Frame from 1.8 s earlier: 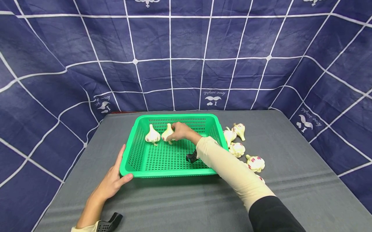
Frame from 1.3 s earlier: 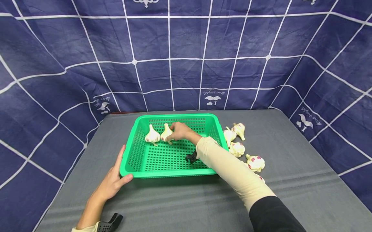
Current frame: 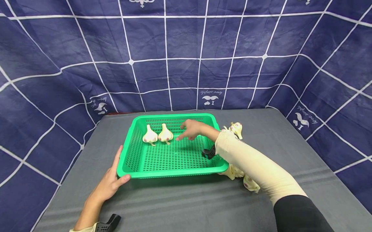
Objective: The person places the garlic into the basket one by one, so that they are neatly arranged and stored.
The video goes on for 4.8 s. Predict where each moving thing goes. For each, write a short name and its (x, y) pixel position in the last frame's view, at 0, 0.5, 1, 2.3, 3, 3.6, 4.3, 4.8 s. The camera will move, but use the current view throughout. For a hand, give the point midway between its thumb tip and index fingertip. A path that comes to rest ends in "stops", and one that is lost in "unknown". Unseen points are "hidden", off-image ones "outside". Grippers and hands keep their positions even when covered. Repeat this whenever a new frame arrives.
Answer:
white garlic bulb with purple marks: (254, 162) (254, 162) (254, 162) (254, 162) (254, 162) (254, 163) (258, 161) (262, 154)
right hand: (176, 135) (186, 132) (203, 132) (235, 137) (253, 150) (248, 157) (251, 157) (258, 150)

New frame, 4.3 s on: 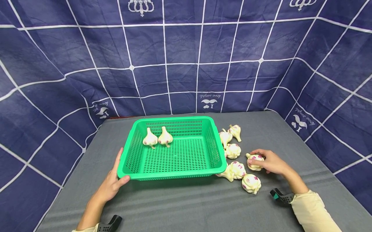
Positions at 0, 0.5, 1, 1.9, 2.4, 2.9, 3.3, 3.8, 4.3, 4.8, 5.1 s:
white garlic bulb with purple marks: (255, 162) (259, 154) (252, 148) (246, 139) (237, 134) (229, 132) (224, 130) (213, 129) (202, 123) (196, 123) (194, 122)
right hand: (250, 159) (256, 151) (250, 149) (244, 141) (236, 137) (229, 134) (223, 133) (213, 132) (201, 126) (194, 125) (192, 124)

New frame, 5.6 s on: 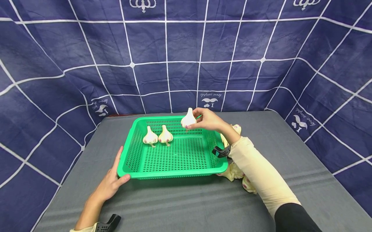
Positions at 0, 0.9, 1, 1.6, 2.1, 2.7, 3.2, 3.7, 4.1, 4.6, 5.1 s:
white garlic bulb with purple marks: (189, 120) (175, 124) (176, 125) (177, 133) (178, 135) stops
right hand: (186, 123) (173, 126) (173, 128) (174, 135) (176, 138) (178, 141) (178, 141) (179, 141) (180, 140) (178, 139) (177, 136)

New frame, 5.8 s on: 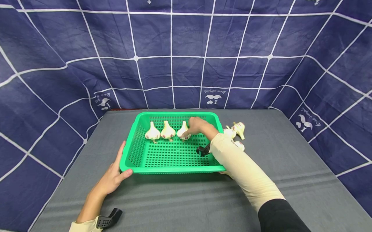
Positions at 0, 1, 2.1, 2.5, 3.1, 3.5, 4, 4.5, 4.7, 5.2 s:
right hand: (184, 134) (192, 131) (207, 130) (216, 132) (226, 140) (234, 147) (245, 160) (248, 171) (247, 173) (246, 175)

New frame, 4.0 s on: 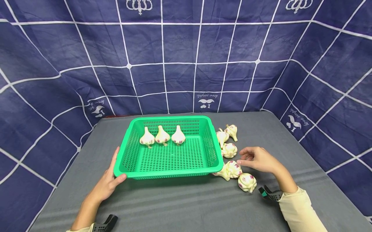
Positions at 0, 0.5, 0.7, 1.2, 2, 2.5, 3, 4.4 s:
cream garlic bulb with purple marks: (247, 182) (247, 182) (247, 182) (247, 183) (254, 179) (252, 168) (246, 162) (232, 151)
right hand: (238, 160) (241, 171) (240, 174) (239, 176) (248, 175) (251, 168) (244, 164) (233, 153)

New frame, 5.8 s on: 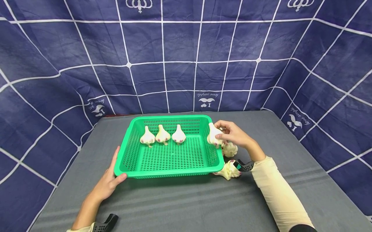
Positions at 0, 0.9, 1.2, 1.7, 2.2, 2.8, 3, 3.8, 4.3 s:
cream garlic bulb with purple marks: (215, 136) (206, 130) (203, 129) (196, 127) (186, 128) (188, 132) (190, 133) stops
right hand: (213, 135) (204, 128) (202, 128) (196, 125) (186, 127) (187, 132) (189, 132) (190, 135) (192, 135)

